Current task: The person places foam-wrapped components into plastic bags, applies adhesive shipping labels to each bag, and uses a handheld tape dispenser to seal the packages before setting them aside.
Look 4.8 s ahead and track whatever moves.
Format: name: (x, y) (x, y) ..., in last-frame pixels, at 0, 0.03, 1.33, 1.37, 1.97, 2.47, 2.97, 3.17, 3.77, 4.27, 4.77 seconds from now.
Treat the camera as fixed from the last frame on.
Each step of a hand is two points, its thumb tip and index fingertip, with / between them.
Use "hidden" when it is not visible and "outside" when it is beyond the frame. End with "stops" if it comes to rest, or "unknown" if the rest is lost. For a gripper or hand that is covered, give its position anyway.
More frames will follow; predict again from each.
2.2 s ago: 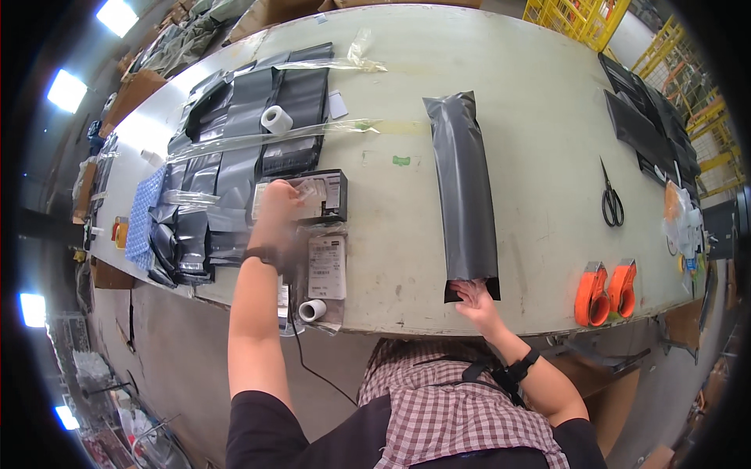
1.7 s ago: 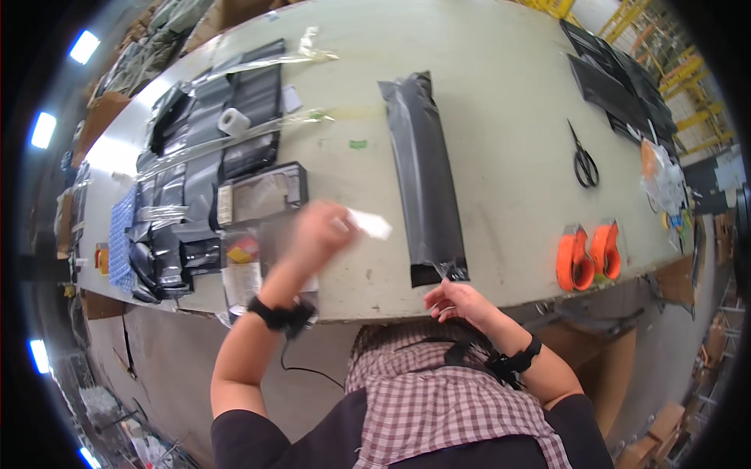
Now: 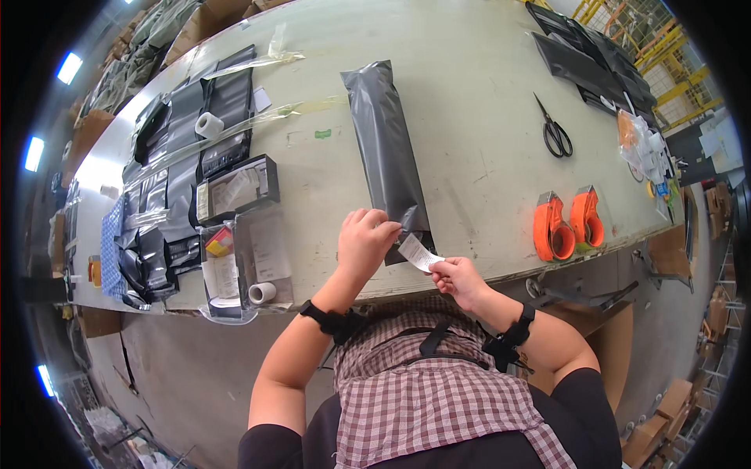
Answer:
dark gray plastic mailer package: (387, 162) (387, 162) (385, 163) (386, 163) (387, 166) (392, 170) (394, 181) (398, 182) (397, 161) (398, 143) (381, 155)
left hand: (396, 228)/(396, 225) (395, 228)/(395, 225) (393, 237)/(414, 201) (394, 237)/(414, 201) (398, 228)/(416, 211) (419, 256)/(419, 250) (332, 362)/(329, 362) (320, 359)/(321, 349) (381, 245)/(390, 246) (345, 149)/(357, 162) (371, 215)/(350, 192)
right hand: (431, 262)/(429, 266) (431, 262)/(429, 266) (424, 244)/(430, 244) (423, 244)/(431, 244) (418, 248)/(427, 247) (428, 241)/(423, 255) (434, 250)/(431, 264) (456, 247)/(451, 242) (434, 242)/(428, 237) (448, 141)/(449, 156) (421, 216)/(429, 200)

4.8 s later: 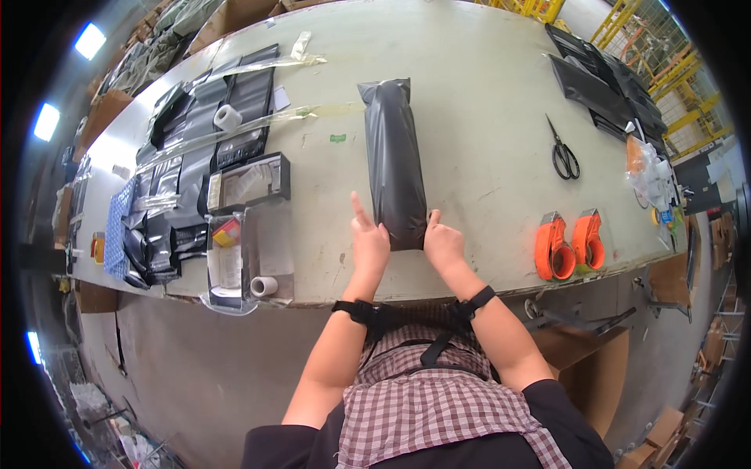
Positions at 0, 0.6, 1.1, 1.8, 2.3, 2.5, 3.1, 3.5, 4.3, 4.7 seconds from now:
dark gray plastic mailer package: (394, 164) (386, 197) (386, 197) (386, 197) (386, 197) (386, 197) (386, 197) (386, 197) (386, 197) (394, 194)
white printed shipping label: (273, 238) (276, 233) (310, 224) (384, 236) (384, 240) (370, 261) (389, 252) (382, 261) (414, 188) (384, 191)
left hand: (379, 221)/(361, 198) (287, 242)/(284, 245) (322, 230)/(316, 236) (381, 284)/(383, 282) (380, 284)/(382, 283) (384, 284)/(386, 283) (379, 275)/(381, 276) (382, 280)/(381, 282) (365, 321)/(373, 306) (413, 203)/(407, 175)
right hand: (427, 228)/(437, 213) (443, 257)/(439, 248) (395, 261)/(390, 255) (398, 222)/(398, 221) (396, 226)/(397, 220) (386, 243)/(387, 223) (391, 281)/(381, 269) (388, 278)/(385, 273) (443, 210)/(420, 198) (503, 256)/(499, 248)

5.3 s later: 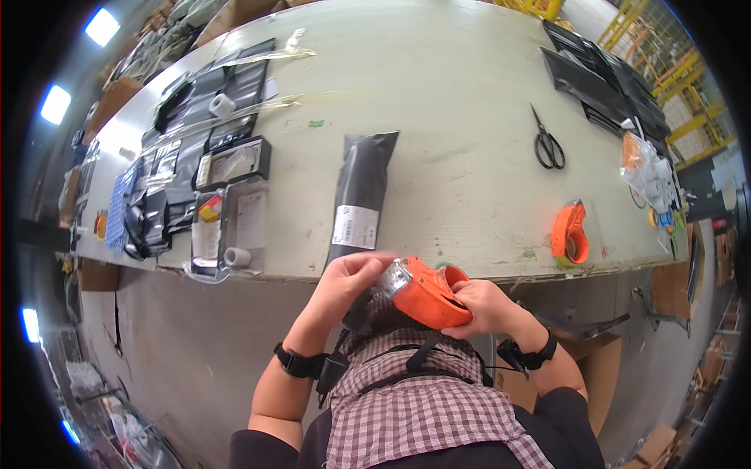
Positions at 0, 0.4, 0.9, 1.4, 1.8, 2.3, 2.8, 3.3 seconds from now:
dark gray plastic mailer package: (359, 217) (359, 217) (332, 228) (320, 227) (346, 219) (357, 224) (382, 199) outside
white printed shipping label: (356, 226) (356, 226) (329, 226) hidden hidden hidden hidden hidden
orange tape dispenser: (427, 293) (433, 322) (363, 330) (382, 330) (388, 308) (475, 280) (492, 222) (492, 222)
left hand: (381, 260)/(394, 256) (285, 290)/(286, 288) (346, 295)/(332, 295) (309, 287)/(317, 287) (336, 285)/(340, 283) (329, 279)/(349, 284) (383, 286)/(392, 292) (312, 259)/(322, 249)
right hand: (447, 329)/(449, 306) (456, 331)/(458, 328) (374, 338)/(396, 327) (407, 330)/(417, 327) (399, 299)/(418, 304) (489, 271)/(498, 277) (396, 277)/(401, 273) (410, 15)/outside

